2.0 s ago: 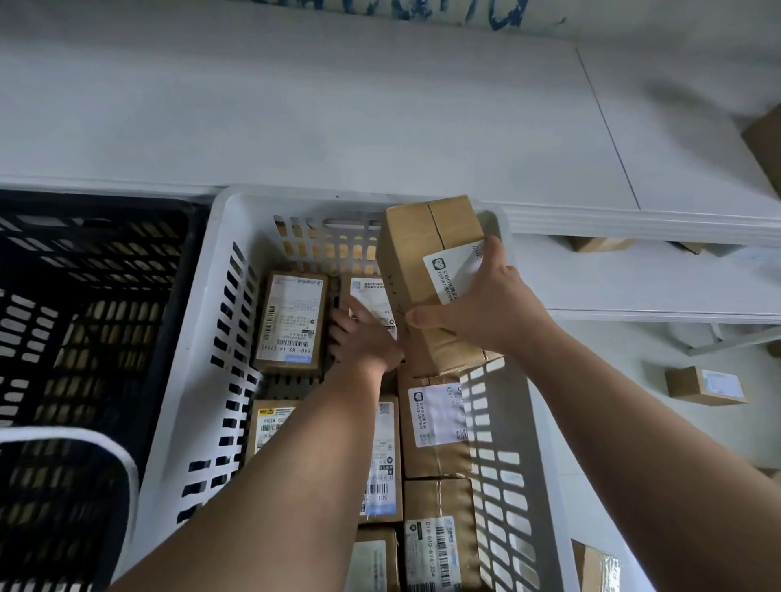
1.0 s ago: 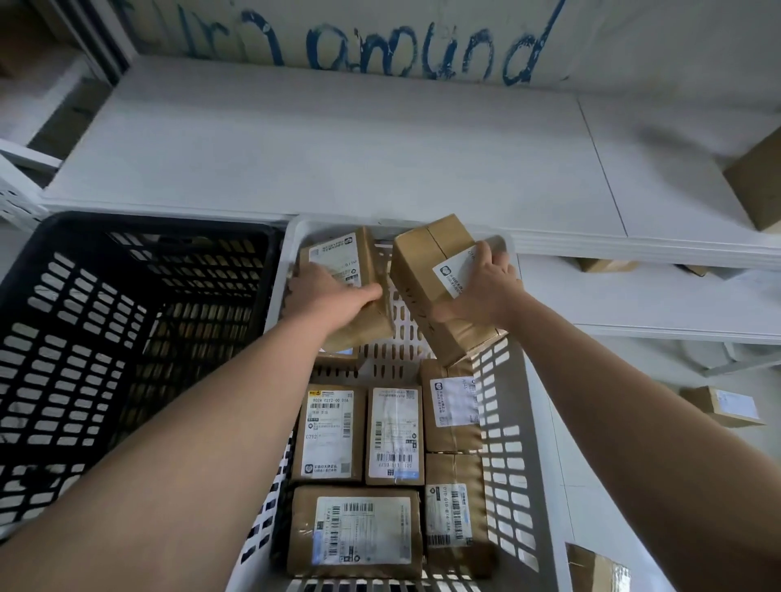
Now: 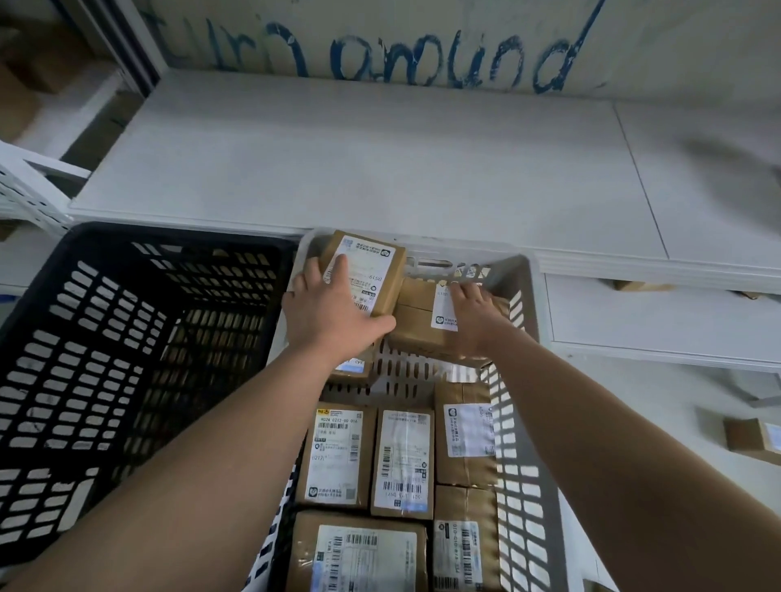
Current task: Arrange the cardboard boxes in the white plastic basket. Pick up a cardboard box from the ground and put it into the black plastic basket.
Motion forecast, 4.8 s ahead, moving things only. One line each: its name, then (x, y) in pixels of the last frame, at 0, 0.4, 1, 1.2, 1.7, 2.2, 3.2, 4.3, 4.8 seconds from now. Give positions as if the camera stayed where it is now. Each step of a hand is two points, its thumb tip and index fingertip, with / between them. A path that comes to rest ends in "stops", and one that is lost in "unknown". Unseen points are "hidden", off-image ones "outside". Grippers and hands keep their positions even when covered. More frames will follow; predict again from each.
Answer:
long cardboard box with small white label: (442, 320) (435, 313) (462, 359) (462, 359) (462, 359) (462, 359) (462, 359) (462, 359) hidden
small cardboard box with large shipping label: (360, 278) (367, 291) (403, 321) (407, 335) (409, 350) (407, 364) (403, 378) (403, 378) hidden
left hand: (389, 318)/(343, 255) (389, 333)/(350, 264) (399, 381)/(375, 278) (403, 382)/(373, 292) (379, 363)/(378, 358) (381, 366)/(386, 371) (361, 323)/(359, 310) unknown
right hand: (453, 346)/(455, 281) (460, 341)/(445, 299) (419, 284)/(423, 315) (421, 315)/(433, 313) (419, 367)/(437, 304) (421, 400)/(430, 329) (437, 331)/(441, 300) unknown

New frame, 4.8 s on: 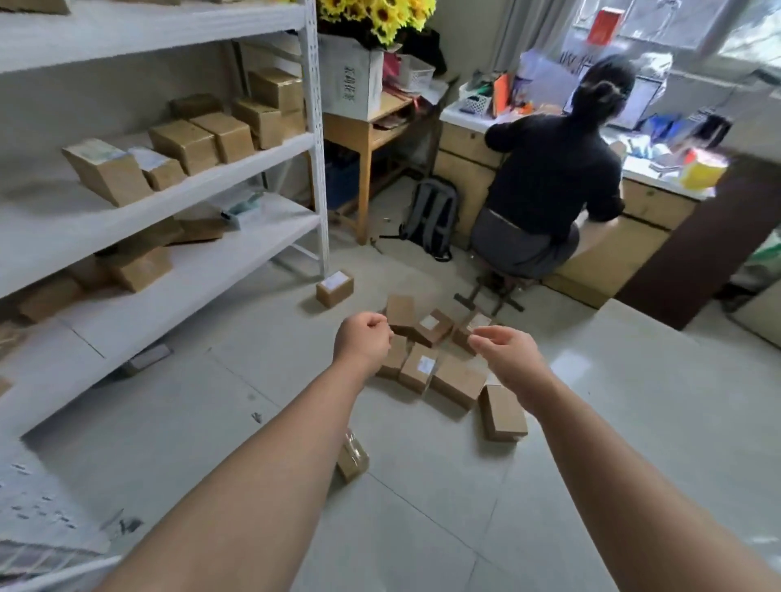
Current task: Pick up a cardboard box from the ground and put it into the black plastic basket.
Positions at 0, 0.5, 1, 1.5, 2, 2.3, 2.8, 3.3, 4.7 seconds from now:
cardboard box with blue-and-white barcode label: (419, 366) (419, 366) (419, 366) (419, 365) (411, 364) (410, 365) (413, 367) (405, 339) outside
cardboard box with label on its side: (393, 355) (393, 355) (393, 355) (394, 355) (379, 366) stops
left hand: (380, 320)/(390, 322) (409, 303)/(417, 306) (397, 333)/(393, 332) (387, 354)/(376, 349) (377, 364)/(365, 364) (376, 363)/(364, 363) (401, 360)/(406, 359) (390, 338)/(389, 336) outside
right hand: (469, 336)/(469, 331) (480, 307)/(480, 307) (440, 336)/(444, 335) (427, 363)/(424, 366) (420, 363)/(419, 367) (418, 361)/(419, 368) (424, 358)/(417, 365) (418, 323)/(406, 331) outside

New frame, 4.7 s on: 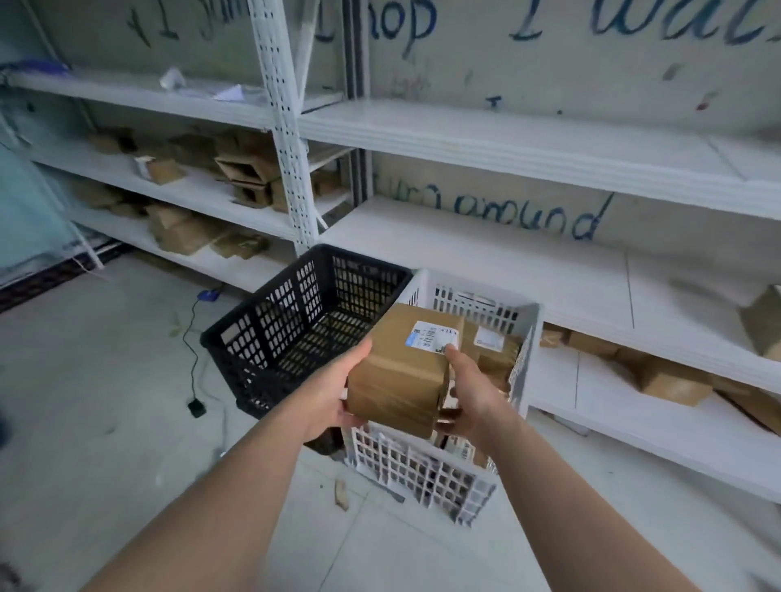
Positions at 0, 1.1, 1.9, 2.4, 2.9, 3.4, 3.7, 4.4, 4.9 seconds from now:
cardboard box with blue-and-white barcode label: (404, 369) (330, 301) (341, 310) stops
left hand: (372, 343)/(377, 364) (302, 276)/(314, 288) (330, 271)/(336, 276) (405, 274)/(413, 279) (715, 562)/(733, 585) outside outside outside outside
right hand: (451, 346)/(447, 361) (362, 289)/(362, 307) (364, 288)/(362, 288) (453, 319)/(447, 312) outside outside unknown

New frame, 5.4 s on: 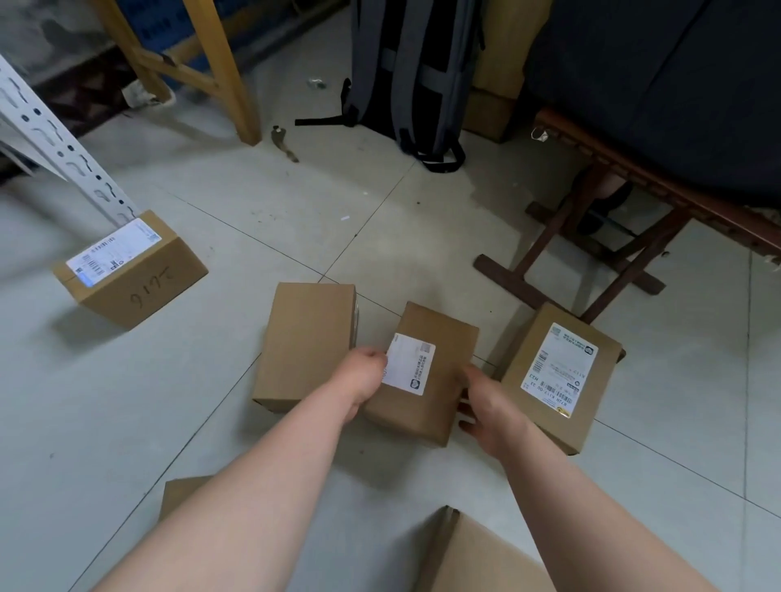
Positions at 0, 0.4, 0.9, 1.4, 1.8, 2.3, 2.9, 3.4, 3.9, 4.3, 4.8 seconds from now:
cardboard box with small white label: (421, 371) (417, 341) (389, 286) hidden hidden hidden hidden hidden hidden hidden hidden
left hand: (381, 357)/(398, 358) (369, 334)/(382, 325) (335, 273)/(345, 266) unknown
right hand: (463, 369)/(450, 376) (463, 330)/(447, 327) (440, 266)/(422, 272) unknown

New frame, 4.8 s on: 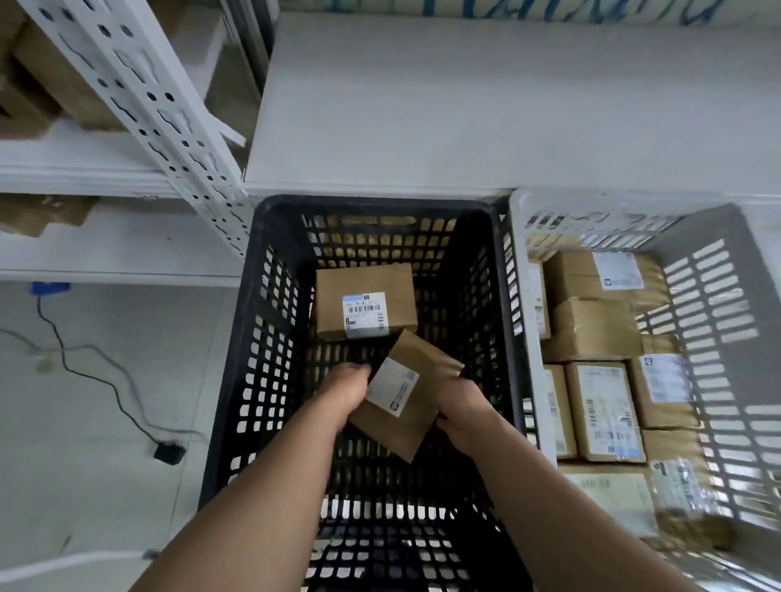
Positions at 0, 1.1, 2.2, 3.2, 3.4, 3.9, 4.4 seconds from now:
left hand: (366, 362)/(372, 368) outside outside outside outside outside outside
right hand: (434, 386)/(419, 385) outside outside outside outside outside outside

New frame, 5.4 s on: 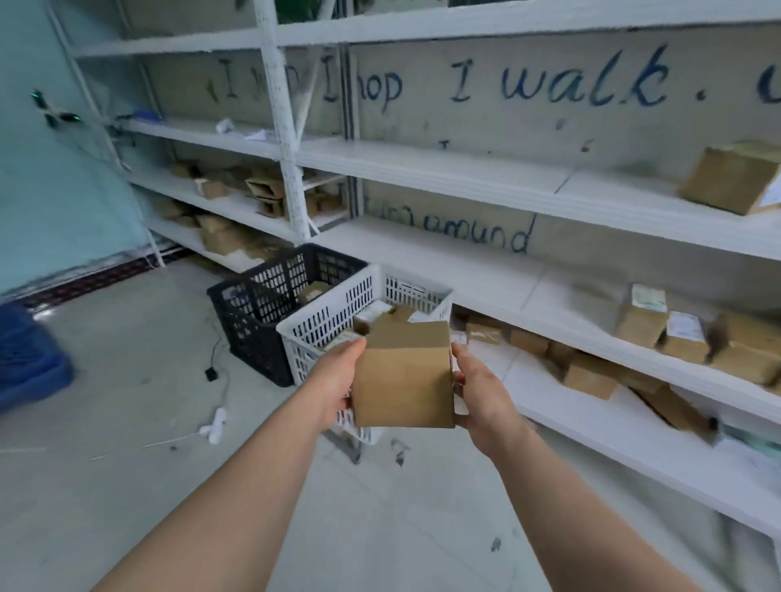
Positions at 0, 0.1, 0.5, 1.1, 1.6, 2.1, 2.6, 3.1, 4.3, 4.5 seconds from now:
plain cardboard box: (404, 375) (337, 357) (256, 300) (276, 246) (297, 259) (315, 277) (314, 283) (314, 283) hidden hidden
left hand: (363, 336)/(371, 341) (308, 326)/(317, 330) (233, 289)/(241, 291) (258, 245)/(261, 248) (281, 263)/(289, 263) (295, 281)/(305, 280) (304, 248)/(309, 247) (358, 270)/(353, 269) outside outside
right hand: (462, 347)/(441, 341) (401, 333)/(386, 327) (314, 289)/(303, 294) (310, 247)/(302, 252) (321, 268)/(312, 272) (323, 283)/(321, 295) (332, 253)/(332, 258) (382, 299)/(380, 297) outside outside

